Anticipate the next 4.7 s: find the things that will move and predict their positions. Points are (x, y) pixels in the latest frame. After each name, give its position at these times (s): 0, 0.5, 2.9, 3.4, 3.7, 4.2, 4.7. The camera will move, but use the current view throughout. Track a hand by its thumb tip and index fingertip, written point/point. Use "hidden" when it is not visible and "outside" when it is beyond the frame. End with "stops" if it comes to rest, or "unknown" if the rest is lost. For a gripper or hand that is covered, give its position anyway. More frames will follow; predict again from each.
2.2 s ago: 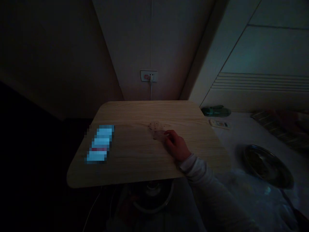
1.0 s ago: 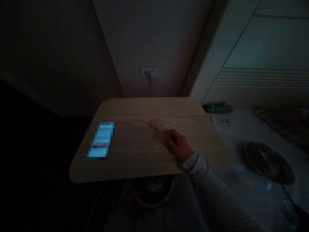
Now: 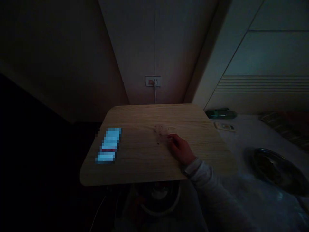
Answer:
small clear plastic scraper: (164, 138) (164, 140) (166, 138) (163, 141) (163, 142) (162, 142) (161, 146)
steel bowl with label: (157, 195) (157, 194) (158, 193) (156, 200) (154, 204) (157, 209) (157, 209)
left hand: (140, 188)/(142, 183) (142, 201)/(141, 190) (144, 195)/(145, 190) unknown
right hand: (170, 142)/(167, 138) (171, 144)/(167, 141) (174, 142)/(170, 138) (170, 144)/(166, 140) (170, 145)/(166, 142) (170, 145)/(166, 141) (169, 148)/(164, 145)

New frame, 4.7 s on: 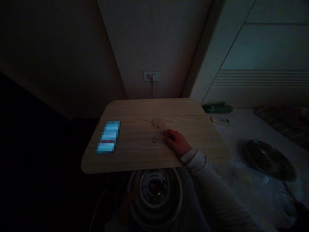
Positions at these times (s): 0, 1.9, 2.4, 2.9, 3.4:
small clear plastic scraper: (159, 137) (153, 137) (172, 125) (159, 126) (156, 129)
left hand: (129, 185)/(133, 178) (135, 188)/(134, 188) (134, 182)/(137, 176) (139, 190)/(137, 188) (133, 181)/(137, 173)
right hand: (167, 139)/(162, 136) (157, 142)/(157, 139) (175, 129)/(175, 127) (164, 129)/(163, 126) (162, 131)/(160, 129)

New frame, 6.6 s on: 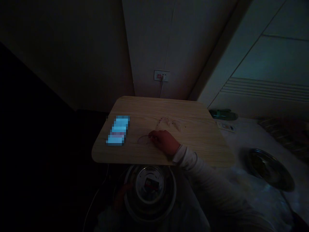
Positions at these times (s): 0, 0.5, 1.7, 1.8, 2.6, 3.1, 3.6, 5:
small clear plastic scraper: (144, 140) (142, 150) (164, 132) (162, 134) (163, 136) (162, 138) (164, 138) (163, 142)
steel bowl with label: (151, 190) (150, 189) (157, 191) stops
right hand: (151, 138)/(148, 138) (151, 149)/(147, 148) (170, 135)/(168, 133) (169, 137)/(167, 134) (170, 138)/(167, 136) (169, 140)/(167, 138) (170, 140)/(168, 139) (171, 145)/(168, 143)

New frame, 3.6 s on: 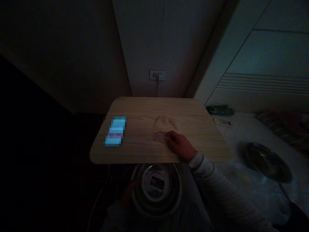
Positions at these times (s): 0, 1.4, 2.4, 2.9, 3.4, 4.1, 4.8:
small clear plastic scraper: (161, 137) (160, 141) (159, 151) (168, 138) (168, 138) (164, 146) (166, 129)
right hand: (167, 139)/(165, 137) (168, 143)/(166, 142) (167, 153)/(165, 152) (175, 140)/(173, 139) (174, 140)/(172, 138) (172, 147)/(170, 147) (173, 131)/(171, 130)

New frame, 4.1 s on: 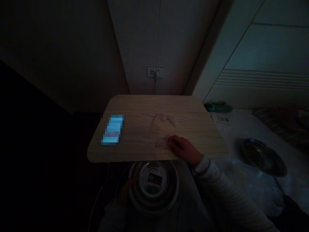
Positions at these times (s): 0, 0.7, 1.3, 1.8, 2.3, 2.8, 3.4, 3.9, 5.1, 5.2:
small clear plastic scraper: (162, 143) (164, 127) (157, 132) (151, 139) (166, 132) (162, 131) (160, 134) (156, 136) (152, 136) (155, 134)
right hand: (170, 144)/(167, 144) (171, 129)/(169, 127) (163, 133)/(162, 132) (158, 144)/(157, 141) (172, 136)/(171, 134) (168, 133)/(166, 131) (167, 136)/(165, 135) (163, 138)/(161, 137) (156, 142)/(155, 138) (159, 140)/(159, 137)

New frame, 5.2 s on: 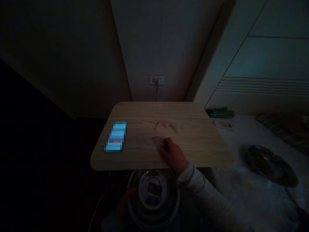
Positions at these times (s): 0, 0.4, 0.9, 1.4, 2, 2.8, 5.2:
small clear plastic scraper: (157, 141) (164, 137) (164, 135) (160, 141) (157, 148) (150, 141) (149, 140)
left hand: (134, 191)/(134, 191) (135, 188)/(135, 188) (133, 189)/(133, 188) (135, 183)/(139, 178) (135, 192)/(135, 191) (131, 188)/(131, 185) unknown
right hand: (162, 147)/(161, 144) (169, 142)/(168, 139) (169, 139)/(168, 136) (168, 143)/(165, 140) (166, 149)/(162, 146) (155, 147)/(154, 142) (156, 137)/(153, 138)

